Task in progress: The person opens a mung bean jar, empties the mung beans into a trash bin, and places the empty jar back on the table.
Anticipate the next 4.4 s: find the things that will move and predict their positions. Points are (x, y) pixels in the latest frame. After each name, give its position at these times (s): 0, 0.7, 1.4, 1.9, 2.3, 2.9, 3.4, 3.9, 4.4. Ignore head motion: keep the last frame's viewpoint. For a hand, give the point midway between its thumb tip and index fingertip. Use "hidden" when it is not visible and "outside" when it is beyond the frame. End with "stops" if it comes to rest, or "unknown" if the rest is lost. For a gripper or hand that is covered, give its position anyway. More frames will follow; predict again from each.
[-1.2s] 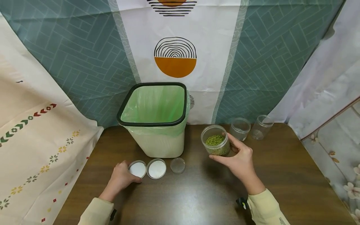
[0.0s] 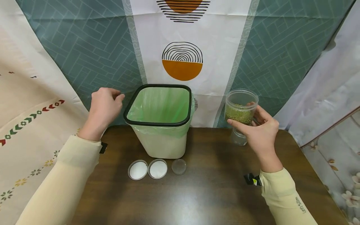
clear plastic mung bean jar: (241, 108) (237, 90) (228, 67) (212, 66) (204, 68) (196, 67) (193, 67) stops
left hand: (121, 95) (125, 104) stops
right hand: (237, 114) (235, 93) (225, 73) (214, 69) (207, 69) (199, 68) (197, 68) stops

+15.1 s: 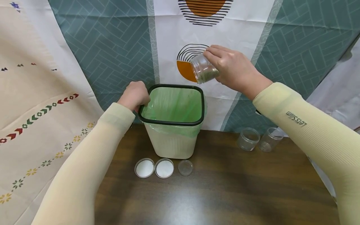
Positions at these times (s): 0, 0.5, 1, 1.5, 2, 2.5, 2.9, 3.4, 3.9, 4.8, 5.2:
clear plastic mung bean jar: (204, 68) (205, 68) (203, 68) (200, 69) (198, 70) (197, 73) (197, 73) (197, 74) (199, 76) (202, 78) (222, 77)
right hand: (209, 64) (209, 63) (207, 62) (205, 64) (201, 62) (199, 64) (197, 66) (198, 66) (200, 70) (204, 80) (222, 80)

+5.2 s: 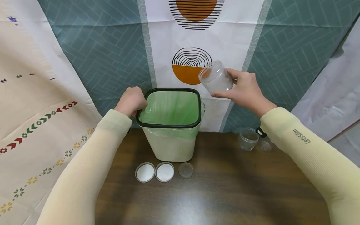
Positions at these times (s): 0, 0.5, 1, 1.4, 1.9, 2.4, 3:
clear plastic mung bean jar: (216, 79) (231, 93) (236, 106) (234, 115) (230, 125) (226, 132) (225, 137)
right hand: (216, 81) (232, 93) (235, 106) (233, 116) (228, 126) (226, 134) (225, 138)

